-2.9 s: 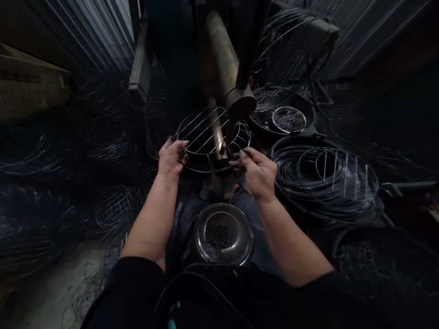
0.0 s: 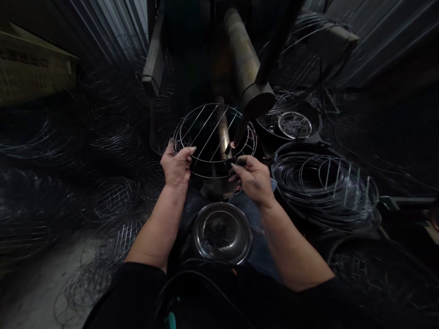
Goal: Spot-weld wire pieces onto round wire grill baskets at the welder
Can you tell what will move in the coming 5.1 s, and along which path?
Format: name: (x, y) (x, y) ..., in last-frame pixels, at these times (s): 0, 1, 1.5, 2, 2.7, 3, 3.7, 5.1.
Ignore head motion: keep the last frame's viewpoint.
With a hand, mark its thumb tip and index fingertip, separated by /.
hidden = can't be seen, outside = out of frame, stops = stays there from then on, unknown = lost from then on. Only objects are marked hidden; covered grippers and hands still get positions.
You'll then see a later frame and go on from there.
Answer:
left hand: (195, 147)/(177, 135) (197, 140)/(182, 129) (196, 137)/(182, 129) unknown
right hand: (231, 164)/(233, 164) (235, 157)/(233, 157) (234, 154)/(232, 153) (251, 179)/(254, 174) (238, 171)/(236, 166) (229, 165)/(228, 166) (234, 161)/(232, 160) (235, 154)/(233, 153)

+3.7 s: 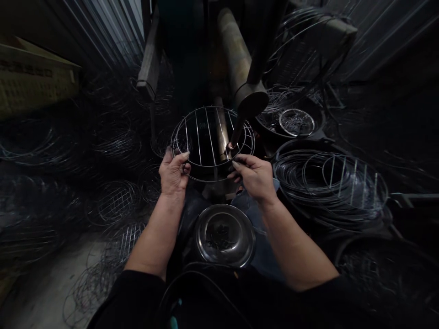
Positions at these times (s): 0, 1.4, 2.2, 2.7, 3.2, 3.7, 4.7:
left hand: (190, 154)/(178, 148) (189, 142)/(176, 138) (189, 139)/(177, 138) (185, 145)/(169, 135) (185, 147)/(168, 136) (189, 149)/(175, 140) (191, 142)/(174, 131)
right hand: (232, 162)/(231, 161) (234, 154)/(232, 154) (248, 153)/(246, 154) (242, 182)/(247, 181) (235, 183)/(241, 184) (229, 164)/(229, 162) (234, 151)/(234, 152)

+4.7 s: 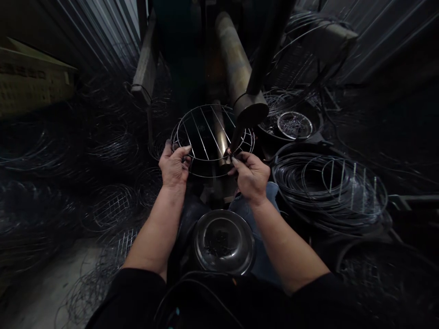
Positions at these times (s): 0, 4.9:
left hand: (189, 148)/(172, 136) (178, 129)/(170, 122)
right hand: (233, 158)/(233, 158) (264, 229)/(260, 219)

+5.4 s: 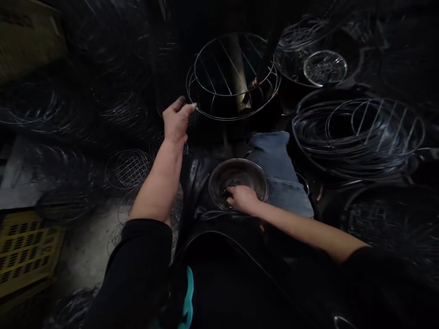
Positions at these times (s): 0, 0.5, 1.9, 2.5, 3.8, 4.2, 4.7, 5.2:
bunch of short wire pieces: (227, 193) (228, 191) hidden (269, 158) (251, 110) (251, 96) (256, 99) (256, 93)
left hand: (195, 101)/(186, 94) (186, 121)/(181, 113) (189, 117)/(184, 111) unknown
right hand: (231, 199)/(228, 196) (232, 196)/(229, 197) (285, 169)/(279, 173) (268, 158)/(267, 157) (250, 108)/(244, 109) (252, 94)/(248, 98) (255, 97)/(253, 101) (254, 93)/(254, 98)

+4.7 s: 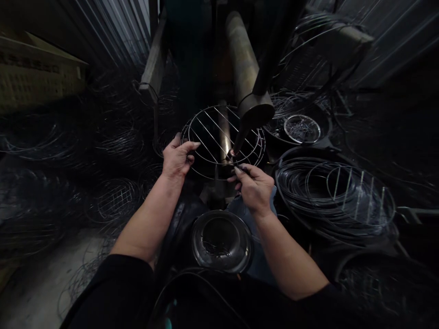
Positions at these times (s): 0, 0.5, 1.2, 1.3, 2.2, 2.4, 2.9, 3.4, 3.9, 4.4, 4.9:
bunch of short wire pieces: (237, 167) (236, 164) (235, 160) (235, 160) (246, 171) (242, 177) (241, 178) (244, 177) (237, 172) (241, 174) (238, 164)
left hand: (198, 144)/(186, 130) (195, 142)/(184, 129) (195, 140)/(183, 127) (195, 140)/(183, 128) (191, 131)/(184, 125) (192, 139)/(187, 130) (191, 146)/(182, 133) (197, 151)/(182, 138) (197, 149)/(180, 133) (198, 149)/(183, 134) (197, 143)/(181, 130)
right hand: (235, 167)/(234, 167) (234, 164)/(235, 166) (234, 160)/(234, 161) (234, 160)/(233, 161) (244, 169)/(250, 166) (235, 178)/(246, 178) (237, 178)/(245, 172) (241, 177)/(246, 175) (233, 174)/(230, 171) (237, 172)/(237, 172) (236, 166)/(235, 165)

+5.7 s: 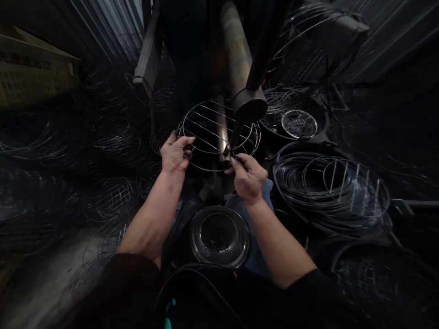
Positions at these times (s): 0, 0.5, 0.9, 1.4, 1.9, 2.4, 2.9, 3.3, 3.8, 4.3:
round wire grill basket: (219, 134) (215, 143) (212, 149) (217, 150) (217, 152) (218, 152) (217, 152) (220, 152) (214, 148) (214, 141)
bunch of short wire pieces: (235, 158) (251, 169) (242, 183) (243, 184) (244, 189) (246, 205) (245, 206) (247, 221) (233, 174) (236, 164)
right hand: (232, 159)/(230, 159) (245, 168)/(254, 165) (238, 183)/(244, 181) (236, 184)/(248, 183) (239, 191)/(247, 190) (241, 208)/(255, 200) (238, 209)/(249, 207) (241, 222)/(248, 219) (234, 177)/(230, 174) (232, 164)/(232, 162)

